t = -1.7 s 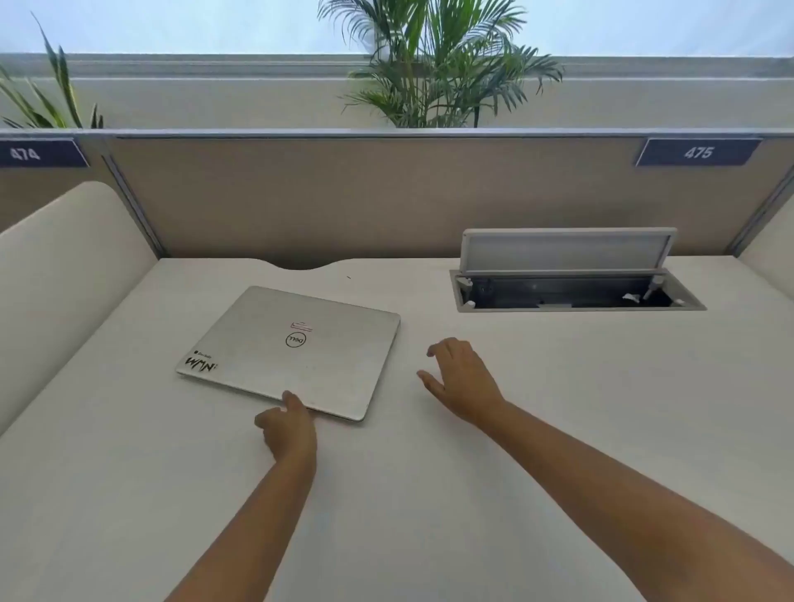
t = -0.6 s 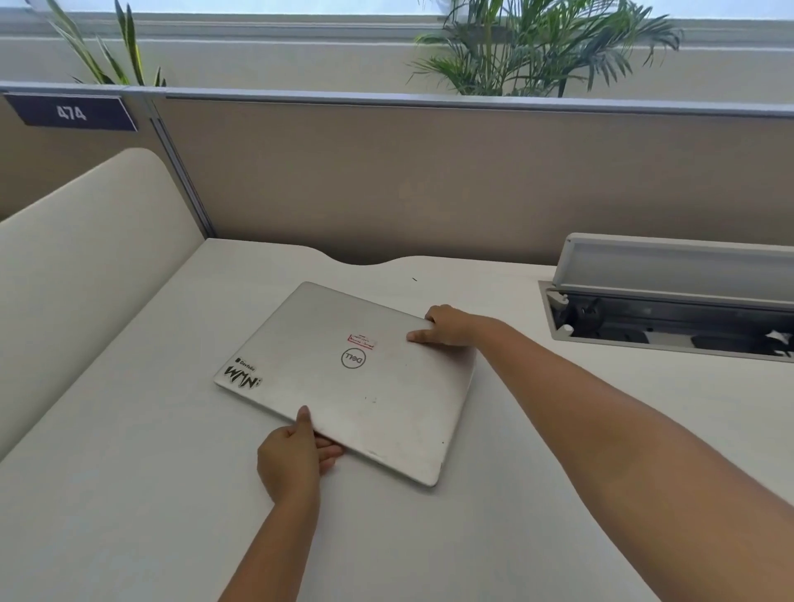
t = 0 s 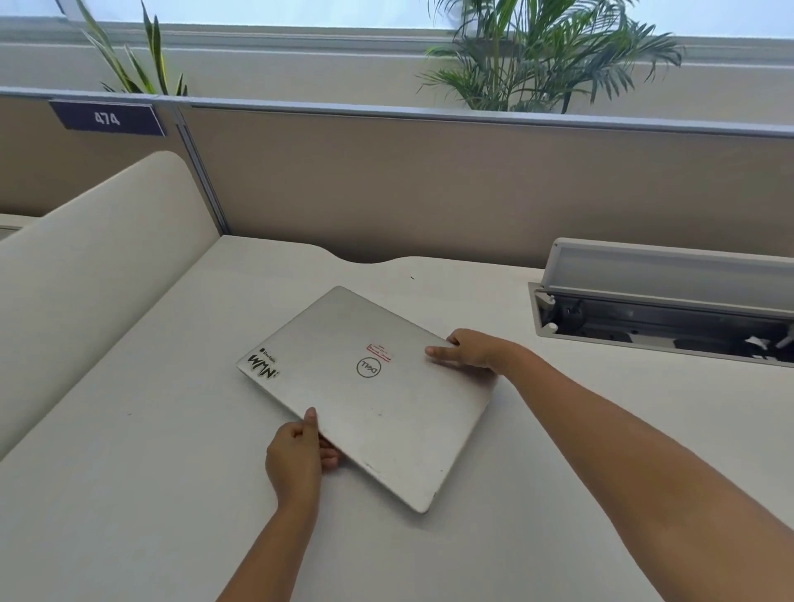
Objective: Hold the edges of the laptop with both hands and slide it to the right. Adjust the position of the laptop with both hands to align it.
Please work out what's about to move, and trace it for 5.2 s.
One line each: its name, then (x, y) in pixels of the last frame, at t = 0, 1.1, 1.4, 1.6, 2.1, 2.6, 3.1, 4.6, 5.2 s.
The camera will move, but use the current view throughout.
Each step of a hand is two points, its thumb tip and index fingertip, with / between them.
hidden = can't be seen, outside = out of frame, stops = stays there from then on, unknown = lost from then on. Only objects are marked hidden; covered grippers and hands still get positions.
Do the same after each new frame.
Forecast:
silver Dell laptop: (366, 375) (498, 575) (505, 591) outside (501, 591) (502, 595) (503, 595) (499, 581) (497, 588)
left hand: (307, 408)/(317, 437) outside outside outside outside outside outside (410, 471)/(364, 479) (405, 484)/(363, 497)
right hand: (422, 350)/(454, 359) (602, 467)/(578, 484) (614, 477)/(582, 513) (615, 470)/(591, 533) (587, 467)/(575, 493) (564, 518)/(599, 523) (564, 520)/(600, 521) outside outside

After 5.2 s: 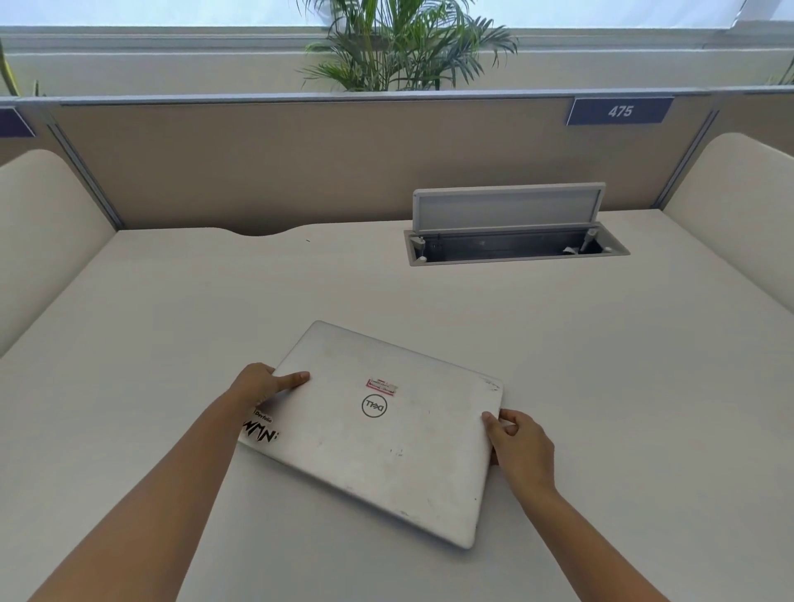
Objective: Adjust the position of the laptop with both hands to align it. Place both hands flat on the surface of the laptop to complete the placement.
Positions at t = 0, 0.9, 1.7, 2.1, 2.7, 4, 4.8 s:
silver Dell laptop: (373, 413) (378, 414) (387, 405) (384, 388) stops
left hand: (310, 377)/(276, 393) (307, 380)/(274, 398) (280, 395)/(269, 427) (277, 381)/(273, 408) (280, 379)/(276, 405) (273, 385)/(278, 407) (272, 384)/(276, 405)
right hand: (488, 414)/(492, 414) (489, 400)/(488, 423) (482, 355)/(491, 386) (477, 338)/(475, 358) (475, 335)/(474, 354) (480, 338)/(485, 358) (482, 341)/(485, 361)

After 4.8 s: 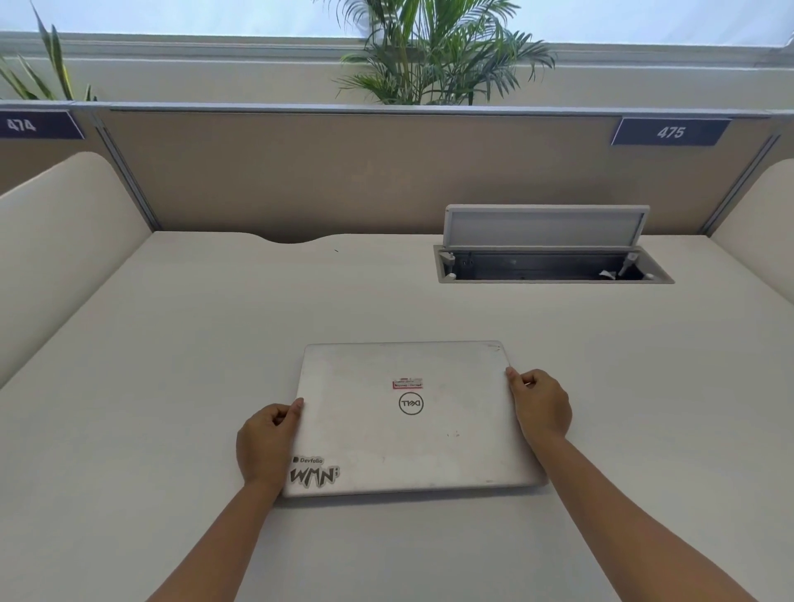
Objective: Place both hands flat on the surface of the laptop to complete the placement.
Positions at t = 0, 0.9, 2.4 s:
left hand: (295, 399)/(298, 421) (289, 397)/(285, 419) (404, 450)/(396, 419)
right hand: (514, 368)/(517, 390) (507, 376)/(506, 373) (421, 439)/(423, 395)

